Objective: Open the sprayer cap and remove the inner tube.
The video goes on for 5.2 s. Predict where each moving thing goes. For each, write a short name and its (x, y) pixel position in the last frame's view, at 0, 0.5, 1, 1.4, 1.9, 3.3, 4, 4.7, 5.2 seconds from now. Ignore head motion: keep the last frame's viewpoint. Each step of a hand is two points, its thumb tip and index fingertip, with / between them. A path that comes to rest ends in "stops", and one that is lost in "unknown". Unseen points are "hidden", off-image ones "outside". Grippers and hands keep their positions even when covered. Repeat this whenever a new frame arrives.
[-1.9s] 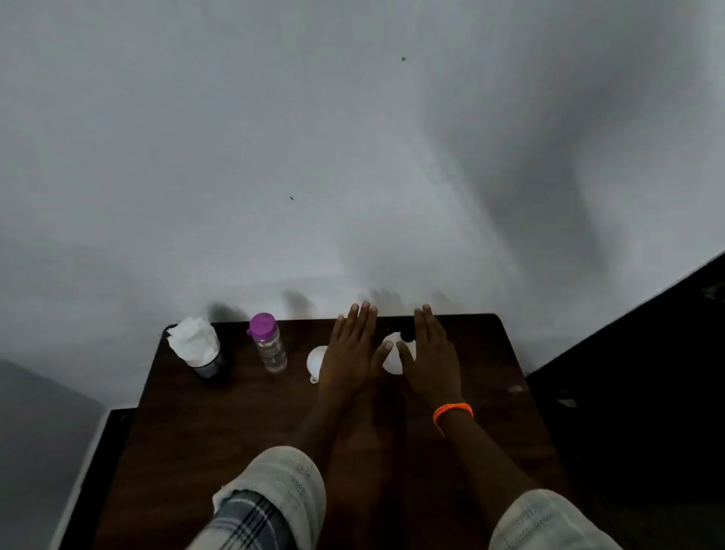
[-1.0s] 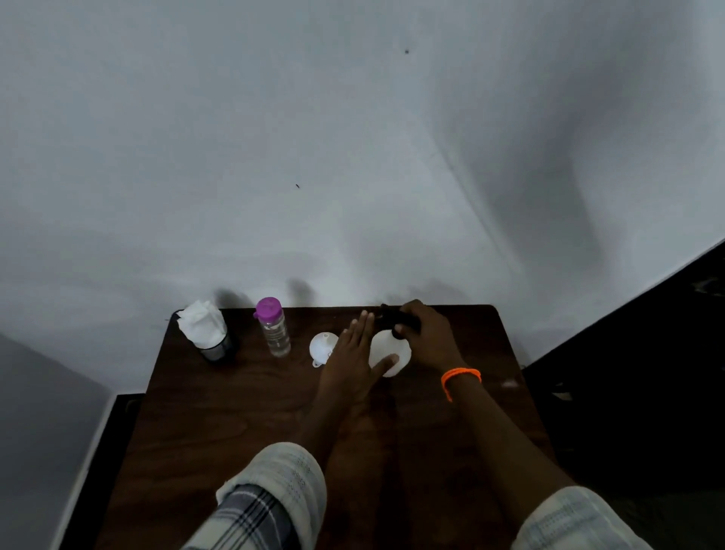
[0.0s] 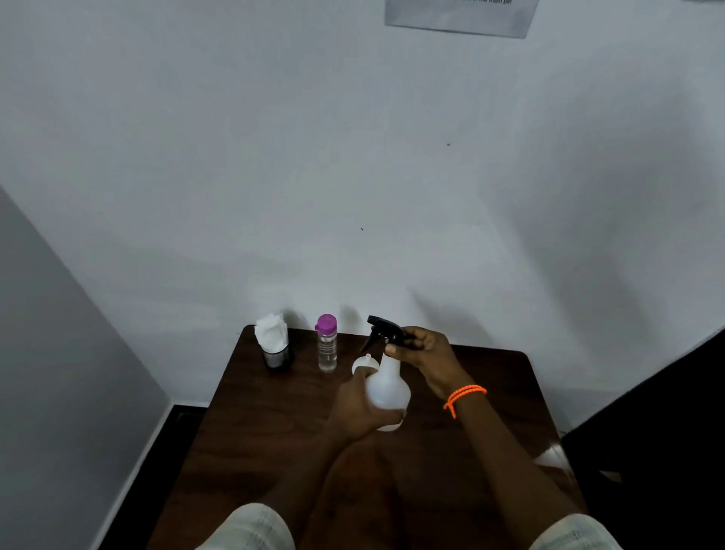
white spray bottle: (387, 391) (381, 396) (380, 393) (386, 400) (388, 401) (388, 400) (377, 413) (366, 415) (359, 415)
black sprayer head with tube: (387, 331) (386, 339) (386, 334) (394, 338) (396, 339) (397, 325) (447, 301) (466, 351) (459, 353)
left hand: (405, 417)/(378, 377) (401, 423)/(368, 379) (403, 416)/(371, 383) (404, 424)/(377, 386) (408, 425)/(380, 381) (407, 428)/(378, 381) (391, 445)/(369, 397) (382, 447)/(359, 395) (374, 446)/(355, 397)
right hand: (388, 355)/(391, 339) (367, 346)/(385, 337) (392, 343)/(390, 331) (410, 343)/(420, 343) (381, 361)/(399, 355) (396, 349)/(400, 334) (431, 308)/(449, 307) (448, 346)/(468, 349) (447, 349)/(462, 345)

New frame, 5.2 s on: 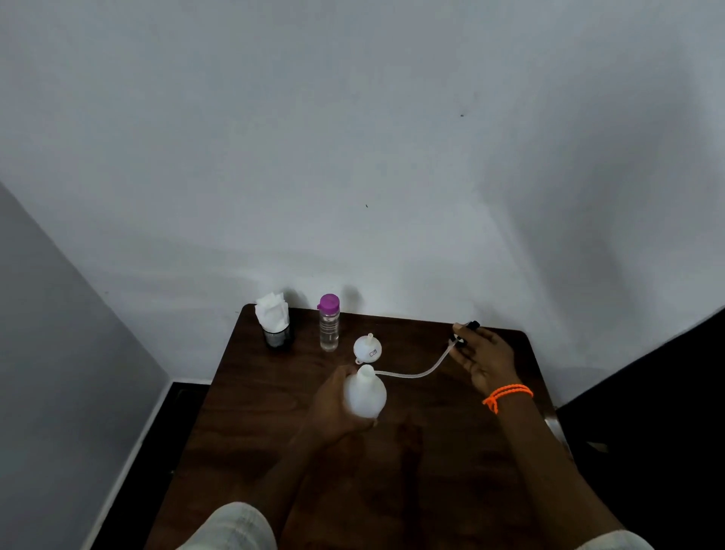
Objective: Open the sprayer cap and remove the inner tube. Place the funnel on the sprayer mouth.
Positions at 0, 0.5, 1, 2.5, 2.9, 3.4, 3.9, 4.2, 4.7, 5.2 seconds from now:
white spray bottle: (365, 395) (353, 394) (361, 414) (359, 427) stops
black sprayer head with tube: (464, 333) (460, 357) (411, 409) (404, 419) stops
white funnel: (367, 348) (367, 348) (367, 348) (367, 348) (367, 346) (374, 338) (374, 360) (369, 374) (367, 387) (365, 398)
left hand: (380, 424)/(360, 377) (365, 419)/(348, 382) (370, 438)/(356, 389) (355, 368)/(355, 349) (361, 359)/(357, 342) (356, 354)/(357, 326) (350, 353)/(353, 343) (345, 369)/(346, 358) (343, 388)/(345, 375) (339, 398)/(344, 388)
right hand: (454, 329)/(468, 325) (461, 364)/(461, 351) (413, 423)/(413, 404) (382, 356)/(386, 349) (376, 359)/(378, 346) (391, 350)/(389, 343) (391, 339)/(387, 354) (384, 374)/(387, 371) (382, 388)/(385, 382) (379, 401)/(382, 395)

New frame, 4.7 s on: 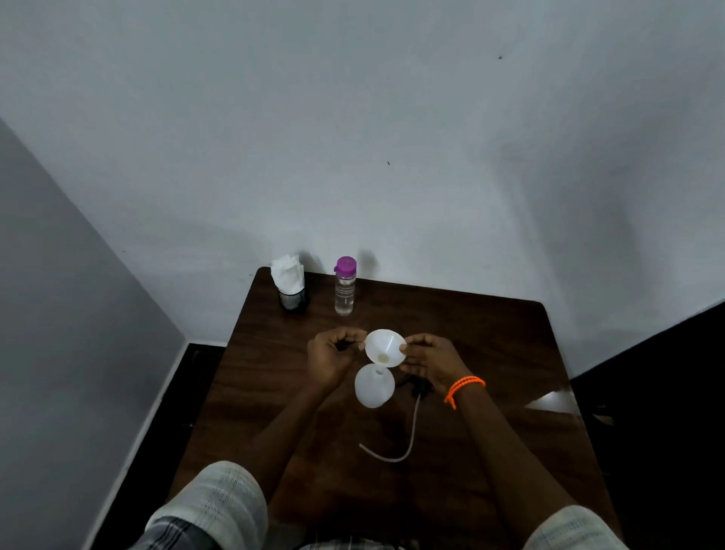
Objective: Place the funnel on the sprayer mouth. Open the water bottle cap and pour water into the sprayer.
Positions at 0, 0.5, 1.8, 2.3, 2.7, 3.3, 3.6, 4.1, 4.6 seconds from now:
clear water bottle: (344, 295) (344, 295) (346, 293) (360, 283) (388, 265) (407, 290) (406, 292) stops
purple bottle cap: (346, 266) (346, 266) (346, 266) (356, 245) (385, 212) (406, 224) (403, 227) (400, 234) (396, 236)
left hand: (362, 348)/(364, 335) (358, 358)/(363, 348) (359, 283)/(348, 270) (371, 261)/(359, 256) (389, 229)/(382, 217) (404, 227)/(416, 208) (414, 241)/(407, 218) (406, 240)/(398, 199) (394, 249)/(402, 208)
right hand: (400, 349)/(403, 344) (397, 363)/(400, 357) (348, 296)/(348, 280) (354, 286)/(360, 265) (376, 261)/(383, 243) (401, 287)/(398, 267) (395, 291)/(398, 273) (391, 294)/(395, 274) (389, 297)/(395, 277)

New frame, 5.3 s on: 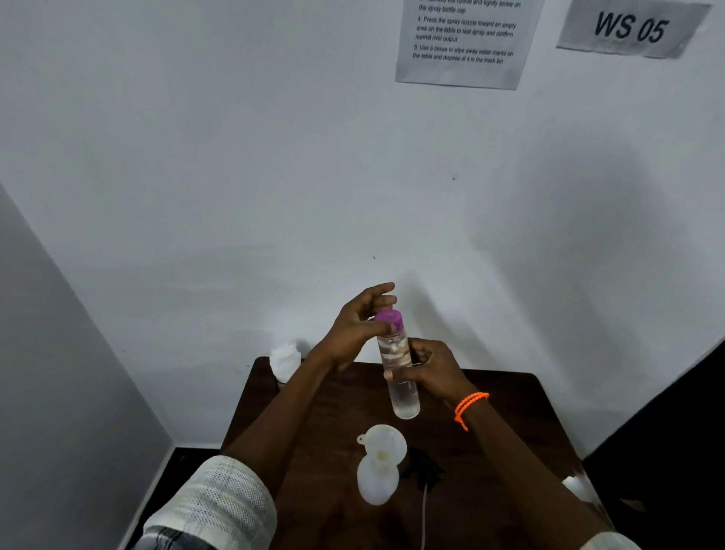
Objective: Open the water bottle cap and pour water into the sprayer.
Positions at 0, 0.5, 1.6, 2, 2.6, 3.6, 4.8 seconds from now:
clear water bottle: (399, 373) (400, 372) (402, 368) (413, 377) (435, 424) (435, 448) (437, 446)
purple bottle cap: (389, 321) (394, 322) (391, 313) (363, 335) (342, 415) (342, 422) (343, 426)
left hand: (394, 331)/(393, 291) (389, 342)/(396, 301) (403, 330)/(394, 303) (366, 327)/(369, 327) (343, 399)/(348, 412) (341, 410)/(348, 417) (341, 414)/(350, 421)
right hand: (387, 375)/(391, 356) (391, 377)/(395, 358) (392, 378)/(397, 358) (405, 390)/(409, 369) (429, 444)/(427, 411) (430, 467)/(423, 438) (425, 459)/(436, 444)

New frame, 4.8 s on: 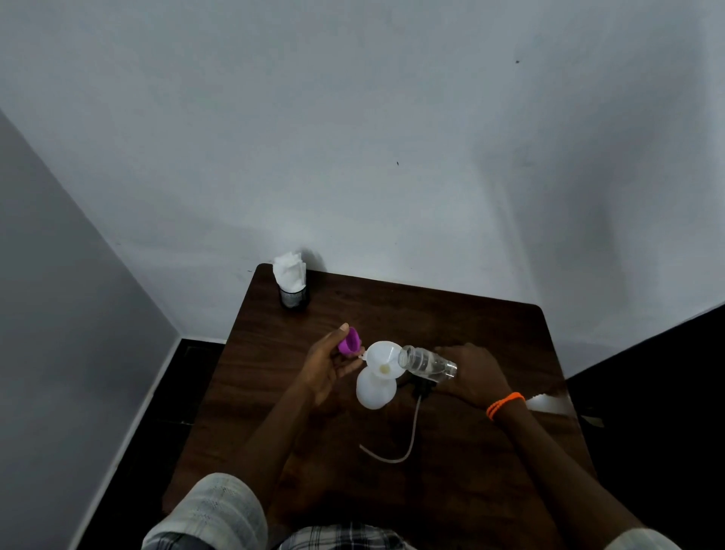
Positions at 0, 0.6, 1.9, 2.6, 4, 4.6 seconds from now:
clear water bottle: (442, 369) (442, 368) (444, 361) (447, 357) (447, 353) (448, 351)
right hand: (428, 379)/(441, 366) (427, 379)/(433, 354) (435, 377)/(439, 342) (443, 375)/(441, 338) (445, 371)/(444, 336) (445, 374)/(445, 342)

